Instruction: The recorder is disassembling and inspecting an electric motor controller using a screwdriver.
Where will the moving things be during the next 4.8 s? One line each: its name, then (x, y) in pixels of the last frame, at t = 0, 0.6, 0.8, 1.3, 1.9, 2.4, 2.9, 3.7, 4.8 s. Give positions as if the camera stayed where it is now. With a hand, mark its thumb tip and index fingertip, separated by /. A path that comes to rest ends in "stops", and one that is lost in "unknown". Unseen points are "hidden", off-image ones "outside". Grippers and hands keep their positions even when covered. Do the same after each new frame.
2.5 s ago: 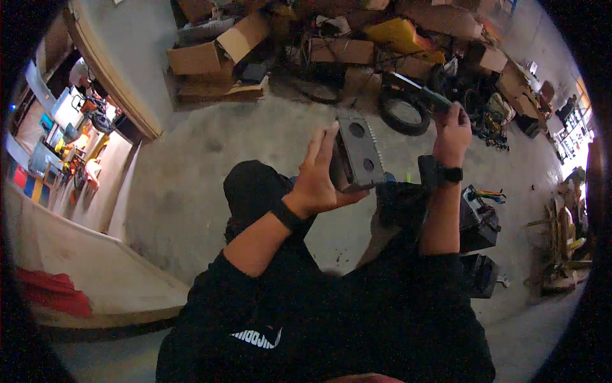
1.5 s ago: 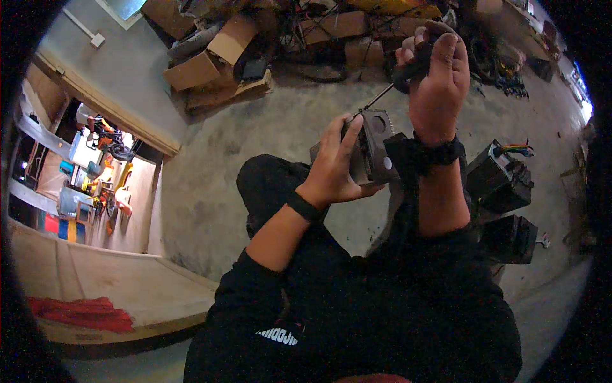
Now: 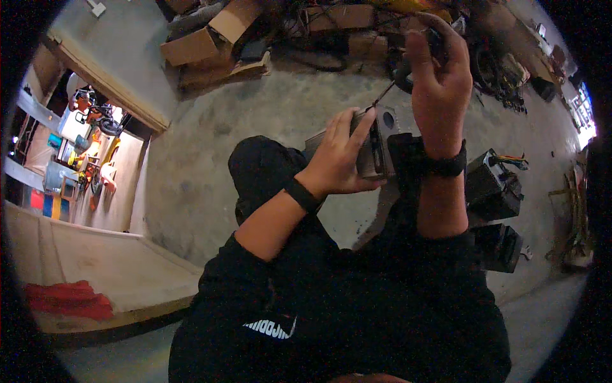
dark-handled screwdriver: (400, 75) (395, 64) (397, 67) (398, 69) (400, 65) (400, 64) (400, 65) (403, 64) (451, 64)
black end cover with white label: (386, 142) (389, 140) (388, 139) (388, 141) (389, 143) (389, 143) (388, 143) hidden (376, 123)
right hand: (418, 34)/(423, 20) (399, 44)/(407, 11) (405, 43)/(418, 15) (403, 45)/(415, 19) (401, 45)/(413, 20) (412, 44)/(423, 13) (399, 47)/(417, 15) (397, 52)/(413, 10) (469, 41)/(482, 27)

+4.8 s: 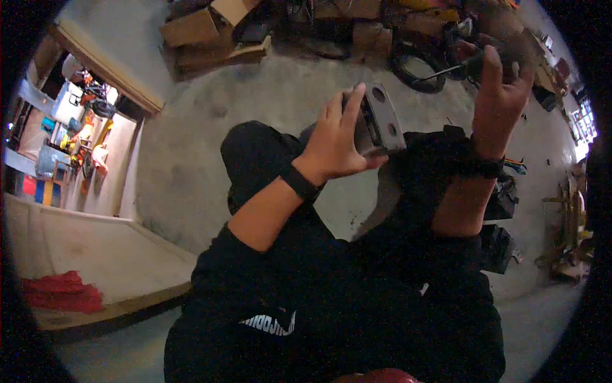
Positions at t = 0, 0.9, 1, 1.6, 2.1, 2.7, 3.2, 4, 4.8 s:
dark-handled screwdriver: (469, 64) (381, 180) (372, 185) (373, 187) (375, 186) (376, 190) (377, 190) (393, 161) (407, 94)
finned aluminium controller housing: (354, 132) (336, 106) (331, 110) (342, 112) (344, 114) (348, 114) (349, 116) (336, 124) (348, 116)
black end cover with white label: (384, 115) (355, 85) (356, 88) (364, 93) (365, 96) (368, 97) (369, 99) (330, 70) (367, 97)
left hand: (379, 160)/(360, 87) (361, 116)/(306, 59) (362, 116)/(304, 58) (370, 124)/(315, 61) (373, 130)/(324, 63) (376, 132)/(329, 66) (376, 135)/(330, 67) (358, 106)/(319, 63) (369, 141)/(334, 67)
right hand: (490, 45)/(502, 34) (370, 180)/(380, 172) (366, 188)/(375, 179) (367, 189)/(374, 184) (370, 187)/(376, 183) (373, 191)/(379, 187) (375, 193)/(380, 188) (392, 143)/(397, 141) (385, 89)/(385, 67)

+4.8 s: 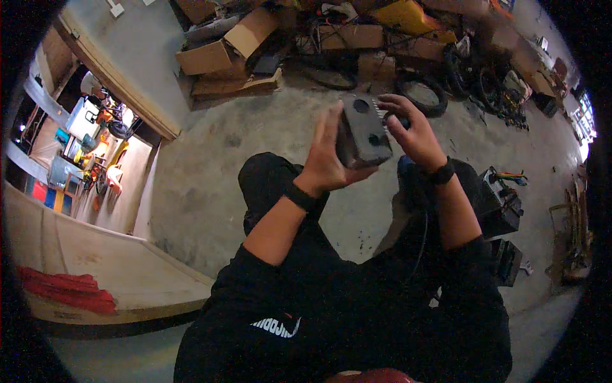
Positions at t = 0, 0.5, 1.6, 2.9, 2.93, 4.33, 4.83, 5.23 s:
dark-handled screwdriver: (403, 122) hidden (400, 154) (402, 175) (402, 175) hidden hidden hidden
finned aluminium controller housing: (352, 146) (360, 152) (363, 141) (353, 131) (353, 132) (350, 152) (350, 152) (322, 152)
black end cover with white label: (367, 127) (378, 136) (381, 130) (407, 122) (408, 123) (394, 222) (399, 226) (399, 228)
left hand: (371, 167)/(338, 103) (382, 172)/(355, 115) (378, 166)/(341, 110) (373, 159)/(341, 106) (373, 159)/(341, 106) (360, 127)/(316, 86) (369, 131)/(326, 90) (288, 140)/(294, 124)
right hand: (383, 119)/(383, 99) (371, 149)/(380, 117) (388, 127)/(386, 126) (437, 120)/(404, 103) (436, 121)/(404, 104) (386, 234)/(400, 226) (395, 235)/(407, 228) (398, 212)/(407, 221)

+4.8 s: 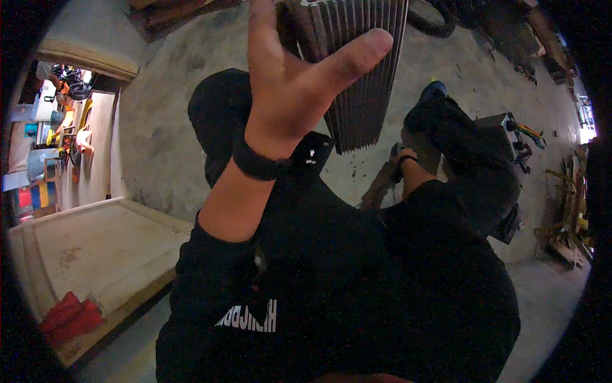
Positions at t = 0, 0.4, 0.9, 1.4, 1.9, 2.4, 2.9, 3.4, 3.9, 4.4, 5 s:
dark-handled screwdriver: hidden hidden hidden hidden (420, 60) (422, 67) (470, 54) (463, 141) (451, 188) hidden hidden
finned aluminium controller housing: (359, 67) (291, 76) (270, 83) (277, 79) (288, 69) (320, 53) (399, 45) (518, 51) (458, 128) (456, 146) (454, 153)
left hand: (410, 30)/outside (236, 50)/(251, 24) (239, 21)/(242, 8) (228, 20)/(244, 5) (180, 28)/(220, 9) (221, 18)/(260, 15) (273, 31)/(293, 47) (269, 20)/(290, 24) (264, 30)/(283, 32) (271, 26)/(289, 29) (280, 26)/(296, 28)
right hand: (391, 159)/(405, 152) (397, 135)/(405, 145) (393, 162)/(401, 164) (396, 149)/(399, 148) (391, 76)/(385, 36) (388, 60)/(396, 47) (447, 44)/(451, 45) (555, 60)/(557, 56) (466, 133)/(474, 138) (457, 151)/(463, 160) (458, 163)/(466, 163)

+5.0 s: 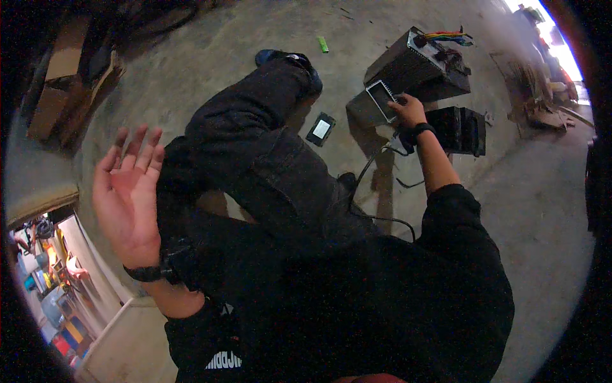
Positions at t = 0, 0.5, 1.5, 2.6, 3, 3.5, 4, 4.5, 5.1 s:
finned aluminium controller housing: (373, 105) (391, 102) stops
controller circuit board with wires: hidden hidden (192, 196) (181, 202) (151, 197) (159, 106) (220, 93) (217, 93) (179, 12)
left hand: (110, 149)/(127, 128) (97, 251)/(94, 245) (216, 216)/(198, 225) (186, 226)/(189, 226) (142, 202)/(141, 202) (144, 116)/(145, 119) (203, 94)/(204, 95) (188, 94)/(184, 100) (119, 25)/(130, 15)
right hand: (389, 102)/(398, 96) (405, 103)/(407, 103) (441, 129)/(442, 125) (430, 154)/(434, 152) (409, 158)/(408, 158) (405, 178)/(407, 176) (409, 186)/(411, 187) (393, 181)/(395, 182) (394, 101)/(397, 83)

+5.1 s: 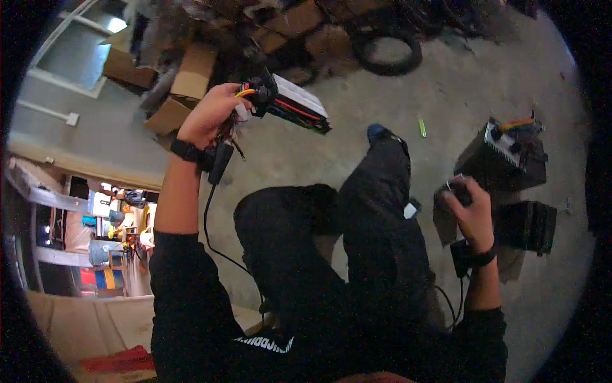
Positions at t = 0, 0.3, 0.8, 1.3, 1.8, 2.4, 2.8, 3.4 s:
dark-handled screwdriver: (461, 192) (407, 131) hidden hidden hidden hidden hidden (307, 215)
controller circuit board with wires: (292, 103) (239, 65) (205, 93) (200, 93) (197, 143) (199, 159) (217, 173) (222, 174)
left hand: (248, 103)/(256, 95) (125, 93)/(147, 61) (101, 149)/(110, 108) (183, 140)/(191, 107) (234, 146)/(230, 137) (182, 169)/(223, 134) (173, 177)/(196, 150) (175, 172)/(196, 148)
right hand: (446, 198)/(453, 181) (372, 141)/(396, 71) (392, 87)/(406, 36) (246, 6)/outside (190, 77)/(161, 79) (232, 154)/(210, 153) (270, 184)/(254, 169) (266, 156)/(265, 174)

